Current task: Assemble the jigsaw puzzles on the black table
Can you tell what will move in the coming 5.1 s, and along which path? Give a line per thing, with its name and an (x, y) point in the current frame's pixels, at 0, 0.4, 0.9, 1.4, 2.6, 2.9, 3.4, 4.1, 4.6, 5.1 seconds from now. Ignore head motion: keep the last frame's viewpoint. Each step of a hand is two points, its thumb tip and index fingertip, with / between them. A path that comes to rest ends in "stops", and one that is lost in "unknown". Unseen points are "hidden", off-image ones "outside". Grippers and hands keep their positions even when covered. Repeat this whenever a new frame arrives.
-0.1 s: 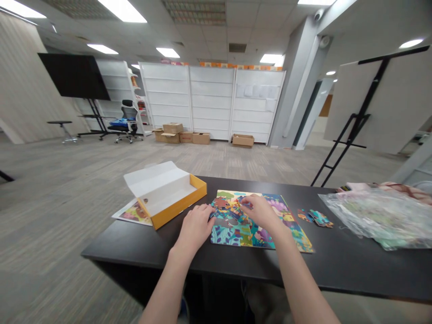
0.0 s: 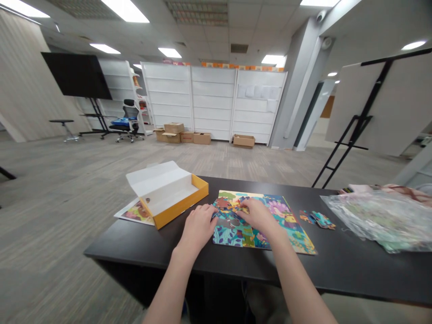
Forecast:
yellow and navy puzzle piece: (237, 207) (239, 208) (241, 208) (238, 209) (231, 197) (231, 194) (227, 195) stops
left hand: (215, 217)/(217, 213) (217, 218)/(218, 214) (223, 208)/(223, 201) (221, 206)/(222, 201) (219, 205)/(219, 204) (216, 205)/(217, 200) (218, 209)/(212, 202) stops
right hand: (239, 211)/(241, 211) (238, 215)/(239, 204) (238, 216)/(239, 208) (235, 214)/(237, 211) (235, 198)/(234, 196) (234, 194)/(234, 193) (243, 210)/(235, 198) (266, 197)/(270, 197) (269, 197)/(271, 200) (267, 203)/(269, 205)

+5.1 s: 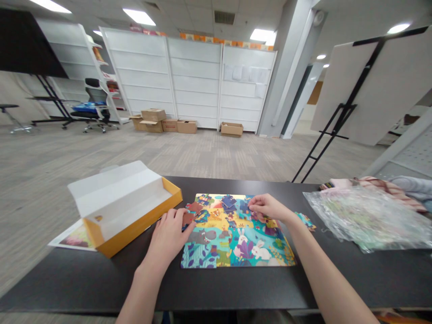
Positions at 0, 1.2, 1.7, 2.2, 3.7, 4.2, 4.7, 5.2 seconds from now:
turquoise patterned puzzle piece: (305, 221) (305, 221) (305, 221) (305, 221) (305, 221) (301, 220) (299, 222) (302, 246)
left hand: (191, 221)/(187, 214) (192, 222)/(187, 215) (191, 222)/(187, 215) (191, 222)/(187, 216) (183, 224)/(182, 212) (178, 229)/(180, 218) (181, 229)/(180, 219) (182, 230)/(182, 218)
right hand: (248, 209)/(250, 210) (249, 202)/(248, 203) (250, 207)/(246, 208) (253, 205)/(249, 206) (295, 220)/(290, 214) (308, 229)/(301, 218) (302, 226)/(296, 216) (305, 257)/(302, 241)

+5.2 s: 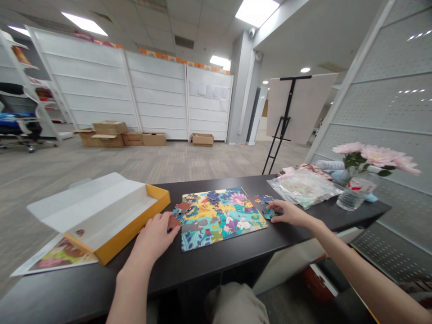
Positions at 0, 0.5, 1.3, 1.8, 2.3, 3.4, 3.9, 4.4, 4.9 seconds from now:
orange and blue puzzle piece: hidden hidden hidden (270, 200) (279, 198) (253, 188) (207, 209) (202, 214) (205, 210)
turquoise patterned puzzle piece: (269, 213) (268, 212) (284, 221) stops
left hand: (176, 225)/(172, 217) (175, 225)/(173, 218) (175, 224)/(171, 217) (174, 225)/(171, 218) (172, 223)/(168, 216) (174, 221)/(167, 214) (185, 217)/(187, 214) (196, 221)/(199, 211) (197, 221)/(201, 210)
right hand: (272, 221)/(269, 211) (269, 219)/(265, 208) (279, 216)/(278, 212) (269, 203)/(267, 198) (276, 205)/(274, 200) (255, 195)/(252, 190) (211, 216)/(208, 213) (208, 217)/(203, 212) (211, 210)/(209, 205)

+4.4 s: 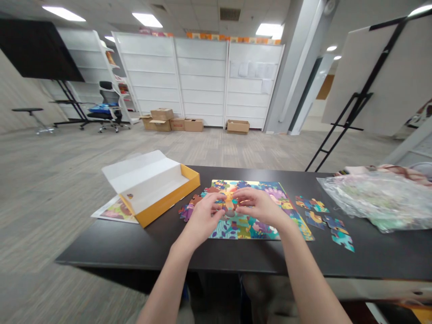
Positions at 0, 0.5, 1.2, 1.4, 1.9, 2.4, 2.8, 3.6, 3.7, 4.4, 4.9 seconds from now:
brown puzzle piece with teal corner: (194, 202) (194, 202) (197, 201) (198, 201) (185, 207) (190, 235) stops
orange and blue puzzle piece: (229, 203) (233, 200) (242, 191) (241, 191) (247, 190) (242, 191) (248, 189) (248, 190) (248, 192) hidden hidden
dark puzzle piece with red pattern: hidden hidden hidden hidden hidden (196, 203) (199, 199) (198, 197) (194, 190) (181, 201) (181, 204)
left hand: (223, 210)/(227, 200) (224, 210)/(230, 199) (199, 202)/(191, 198) (204, 203)/(194, 196) (192, 210)/(187, 198) (194, 206)/(193, 203) (202, 206)/(201, 196) (203, 199)/(204, 193) (200, 192)/(200, 188) (180, 207)/(182, 197) (180, 205)/(182, 201)
right hand: (237, 209)/(231, 202) (240, 202)/(238, 196) (246, 192)/(244, 188) (245, 192)/(243, 189) (251, 190)/(249, 187) (247, 190)/(245, 188) (254, 189)/(251, 187) (253, 190)/(250, 187) (254, 191)/(251, 188) (261, 198)/(258, 197) (210, 197)/(215, 195)

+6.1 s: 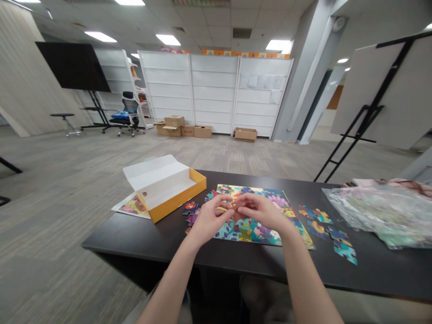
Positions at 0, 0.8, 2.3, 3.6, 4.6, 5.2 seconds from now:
teal and red puzzle piece: (211, 196) (211, 196) (211, 196) (219, 192) (216, 209) (220, 216)
left hand: (236, 211)/(234, 201) (232, 241)/(233, 214) (229, 240)/(233, 223) (221, 199)/(218, 185) (216, 210)/(216, 210) (216, 215)/(217, 211)
right hand: (238, 210)/(235, 206) (241, 211)/(236, 203) (234, 222)/(231, 222) (235, 203)/(235, 204) (222, 206)/(217, 202) (229, 223)/(226, 220)

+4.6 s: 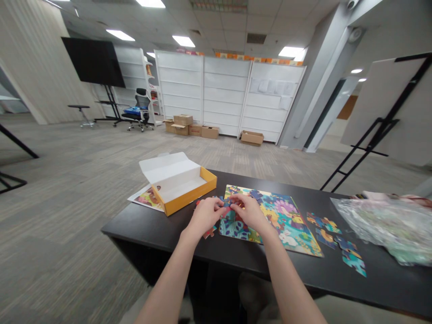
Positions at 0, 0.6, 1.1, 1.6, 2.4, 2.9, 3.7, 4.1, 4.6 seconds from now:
dark puzzle piece with red pattern: (201, 202) (201, 202) (201, 202) (201, 202) (204, 201) (206, 201) (207, 197) (232, 195) (230, 196)
teal and red puzzle piece: (227, 208) (229, 215) stops
yellow and navy puzzle piece: (235, 191) (235, 191) (235, 191) (235, 191) (235, 191) (236, 192) (240, 195) (245, 206) (247, 212)
left hand: (227, 209)/(226, 209) (226, 214)/(226, 210) (227, 213)/(226, 214) (225, 213)/(225, 213) (209, 208)/(207, 196) (210, 206)/(206, 200) (212, 203)/(210, 191) (237, 201)/(239, 190) (233, 200)/(235, 192)
right hand: (232, 206)/(227, 201) (238, 222)/(235, 220) (239, 223)/(233, 217) (237, 222)/(233, 221) (238, 221)/(234, 220) (239, 204)/(235, 201) (241, 199)/(238, 197) (247, 211)/(244, 211) (249, 216)/(245, 216)

